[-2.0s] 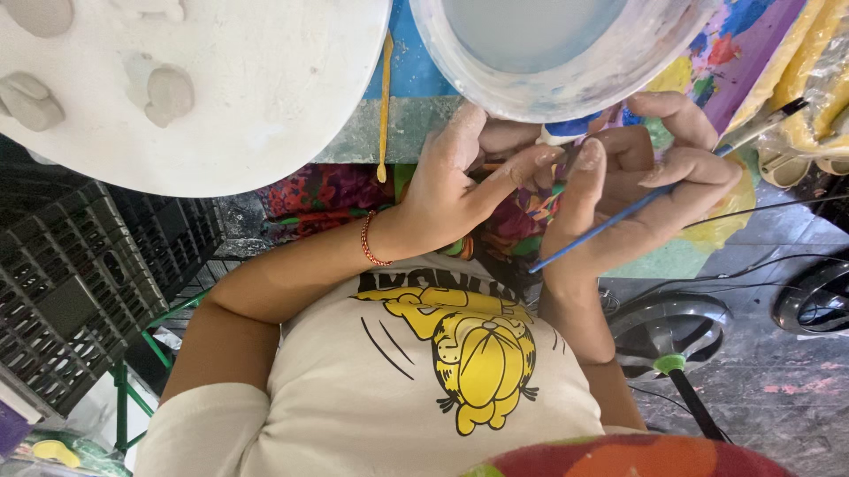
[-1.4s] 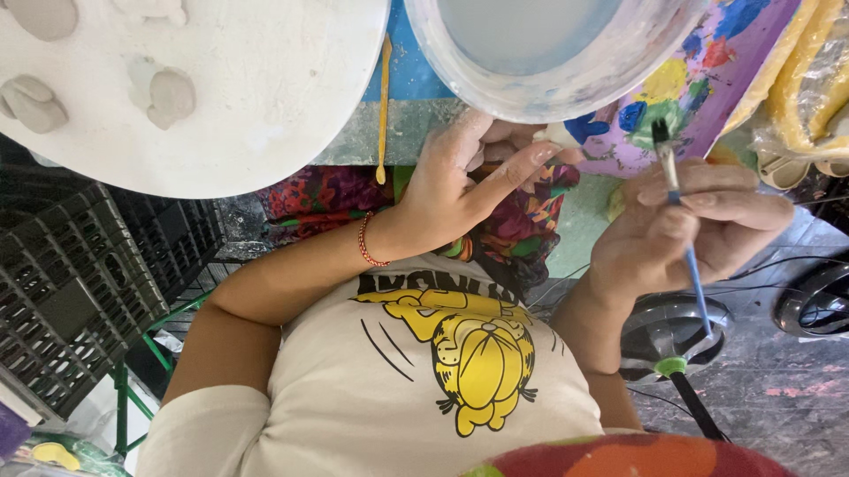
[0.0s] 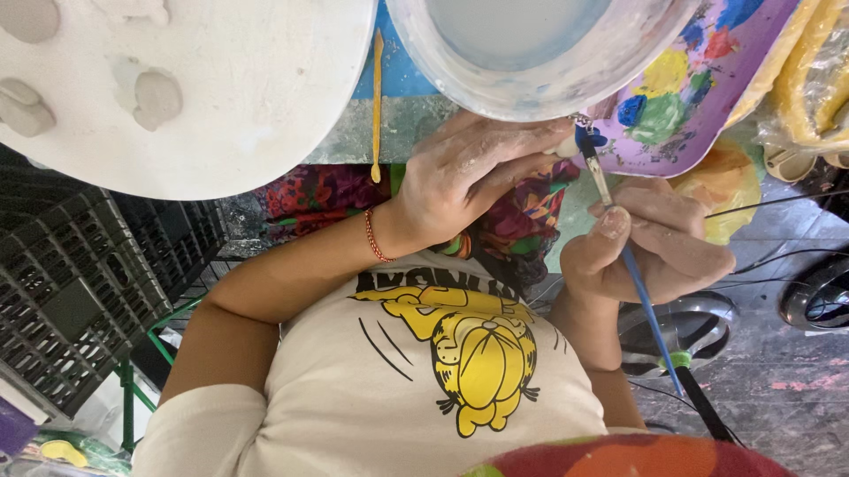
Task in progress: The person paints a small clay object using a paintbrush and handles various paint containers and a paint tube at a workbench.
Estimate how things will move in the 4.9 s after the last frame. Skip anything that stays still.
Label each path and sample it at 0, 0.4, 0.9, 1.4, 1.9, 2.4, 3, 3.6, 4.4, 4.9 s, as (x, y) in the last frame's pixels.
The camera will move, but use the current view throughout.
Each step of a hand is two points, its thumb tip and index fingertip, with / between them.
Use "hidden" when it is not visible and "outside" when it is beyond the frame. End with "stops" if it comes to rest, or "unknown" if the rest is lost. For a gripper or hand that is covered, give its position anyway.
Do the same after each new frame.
blue-handled paintbrush: (631, 258) (626, 252) (624, 252) (625, 254) (711, 249) (716, 225) (726, 239) (647, 251) (650, 253) (660, 251)
blue and white clay figure keychain: (578, 139) (581, 135) (579, 134) (581, 134) (579, 130) (572, 125) (570, 127) (574, 127) stops
left hand: (545, 174)/(554, 132) (548, 168)/(555, 126) (546, 165)/(554, 124) (543, 163)/(557, 124) (541, 153)/(548, 119) (537, 151)/(547, 116) (536, 154)/(548, 118) (537, 156)/(547, 117) (538, 152)/(553, 115) (542, 148)/(546, 112)
right hand: (627, 207)/(661, 226) (617, 196)/(652, 213) (614, 195)/(651, 214) (617, 200)/(654, 218) (730, 201)/(724, 200) (696, 145)/(688, 161) (719, 198)/(711, 192) (624, 221)/(626, 191) (644, 215)/(626, 195) (659, 220)/(660, 204)

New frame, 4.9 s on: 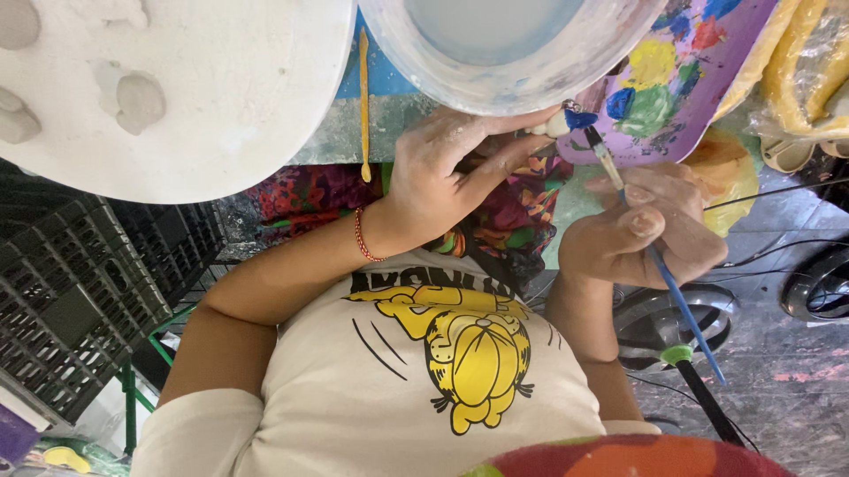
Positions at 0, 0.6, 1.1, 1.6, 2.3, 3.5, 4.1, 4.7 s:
blue-handled paintbrush: (655, 254) (643, 244) (641, 245) (637, 243) (689, 243) (645, 246) (637, 245) (634, 251)
left hand: (534, 150)/(535, 113) (537, 151)/(536, 110) (536, 152)/(538, 112) (534, 149)/(537, 109) (518, 142)/(528, 112) stops
right hand: (652, 223)/(656, 206) (634, 206)/(611, 180) (634, 209)/(617, 186) (624, 206)/(617, 183) (697, 204)/(683, 197) (640, 201)/(660, 191) (628, 197)/(633, 176) (631, 206)/(639, 198)

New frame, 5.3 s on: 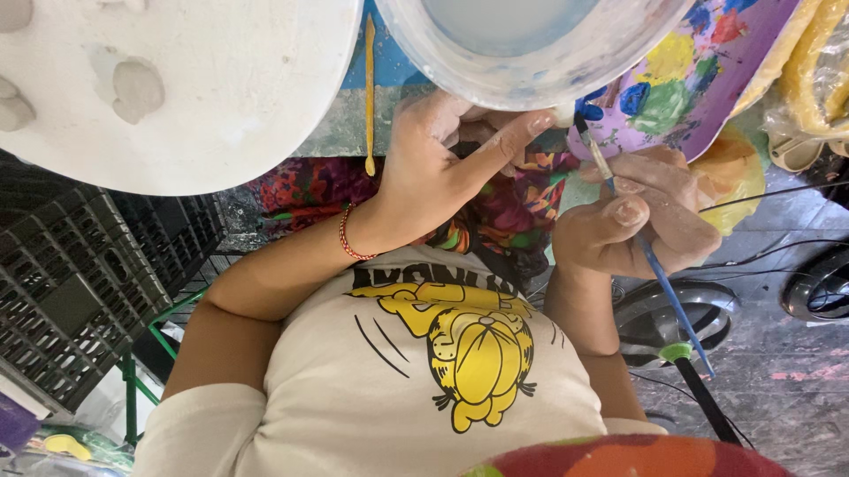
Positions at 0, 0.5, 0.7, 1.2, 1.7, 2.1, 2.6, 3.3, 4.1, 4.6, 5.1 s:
blue-handled paintbrush: (645, 246) (644, 247) (649, 249) (658, 251) (660, 250) (728, 215) (733, 218) (721, 225) (721, 244) (761, 261) (752, 261)
blue and white clay figure keychain: (576, 110) (576, 109) (576, 109) (568, 115) (570, 112) (568, 121) (573, 124) (570, 125) (581, 127) (587, 128) (589, 135)
left hand: (534, 134)/(539, 102) (533, 135)/(541, 103) (534, 133)/(542, 102) (526, 125)/(534, 131) (529, 129)/(543, 112) (526, 137)/(546, 118) (533, 135)/(552, 130) (528, 129)/(550, 124) (534, 135)/(553, 126) (542, 139)/(560, 110) (543, 142)/(561, 115)
right hand: (639, 198)/(642, 190) (640, 200)/(642, 191) (642, 201)/(653, 196) (659, 217)/(669, 197) (649, 207)/(654, 192) (718, 179)/(699, 161) (723, 186)/(711, 164) (724, 165)/(710, 159) (713, 210)/(714, 189) (769, 253)/(730, 205) (751, 234)/(716, 196)

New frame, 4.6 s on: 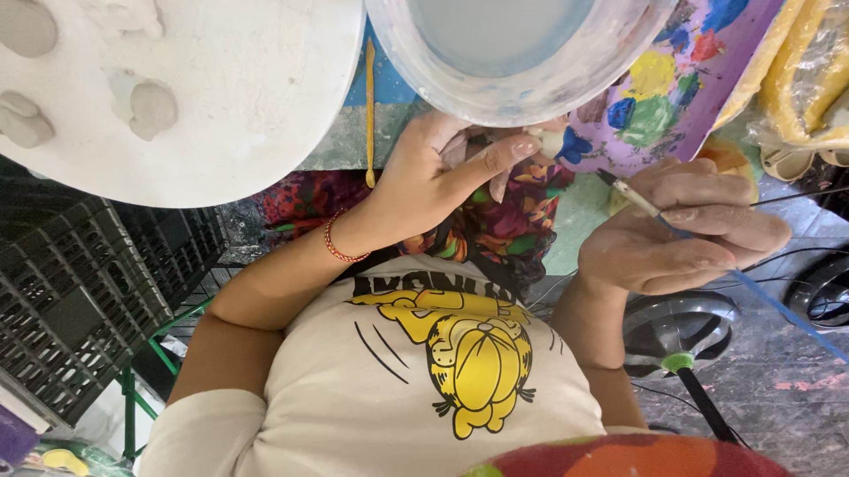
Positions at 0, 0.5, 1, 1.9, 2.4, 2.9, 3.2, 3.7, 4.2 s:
blue-handled paintbrush: (723, 265) (714, 264) (719, 242) (757, 265) (743, 112) (767, 37) outside stops
blue and white clay figure keychain: (564, 143) (565, 149) (566, 150) (552, 136) (582, 81) (607, 104) (651, 169) (766, 244) hidden
left hand: (523, 153)/(540, 127) (524, 155)/(540, 131) (527, 156)/(543, 134) (510, 144)/(528, 129) (524, 99)/(558, 67) (540, 140)/(567, 113) (571, 229)/(626, 200) (600, 185)/(641, 103) (812, 183)/outside
right hand: (731, 258)/(697, 215) (712, 240)/(684, 206) (712, 219)/(694, 191) (758, 233)/(728, 213) (765, 50)/outside (700, 182)/(785, 76) (647, 158)/(670, 125) unknown

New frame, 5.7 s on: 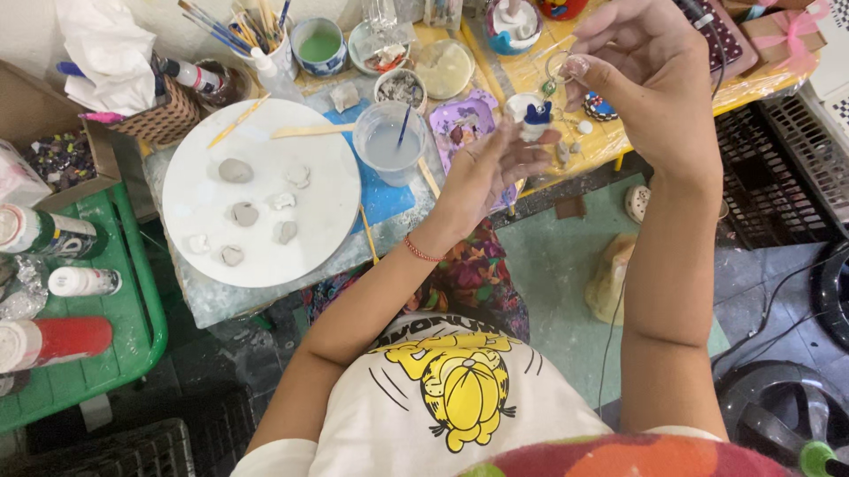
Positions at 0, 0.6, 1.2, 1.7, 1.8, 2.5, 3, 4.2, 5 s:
blue and white clay figure keychain: (536, 119) (530, 130) (562, 63) (625, 129) (620, 152) (609, 186) hidden hidden (697, 141)
left hand: (503, 125)/(537, 127) (522, 158)/(538, 148) (517, 119)/(509, 91) (556, 165)/(566, 144) (562, 174)/(574, 141) (586, 223)/(582, 182) (664, 159)/(681, 123) (697, 106)/(707, 94) (701, 108)/(710, 95)
right hand: (575, 60)/(592, 24) (566, 81)/(584, 51) (581, 34)/(590, 16) (654, 110)/(672, 91) (648, 141)/(662, 125) (647, 170)/(668, 159) (712, 128)/(734, 125) (709, 144)/(740, 133) (713, 132)/(768, 110)

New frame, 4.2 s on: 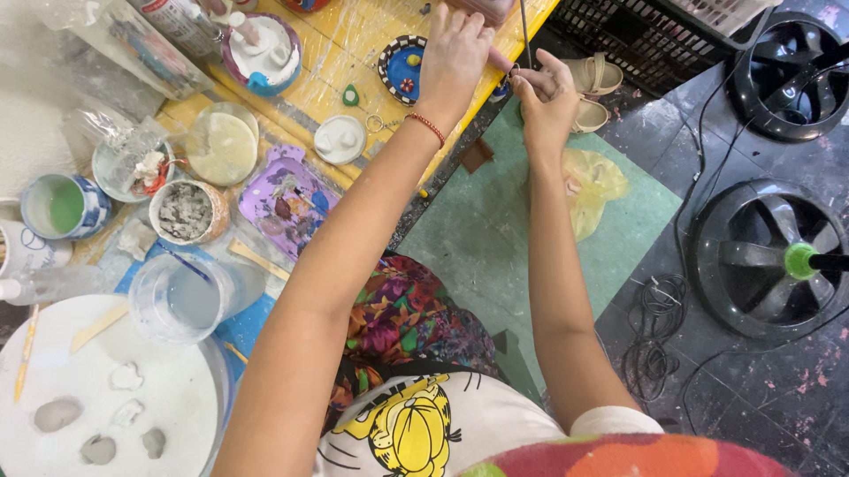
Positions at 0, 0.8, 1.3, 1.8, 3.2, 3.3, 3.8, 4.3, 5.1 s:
green clay leaf piece: (428, 50) (428, 50) (428, 50) (428, 50) (439, 59) (438, 61) (424, 65) (400, 209) (398, 265)
right hand: (516, 75)/(539, 47) (507, 69)/(540, 26) (501, 55)/(510, 40) (507, 72)/(519, 55) (393, 88)/(402, 65) (393, 90)/(403, 74) (390, 107)/(387, 101) (338, 261)/(331, 252) (316, 305)/(313, 296)

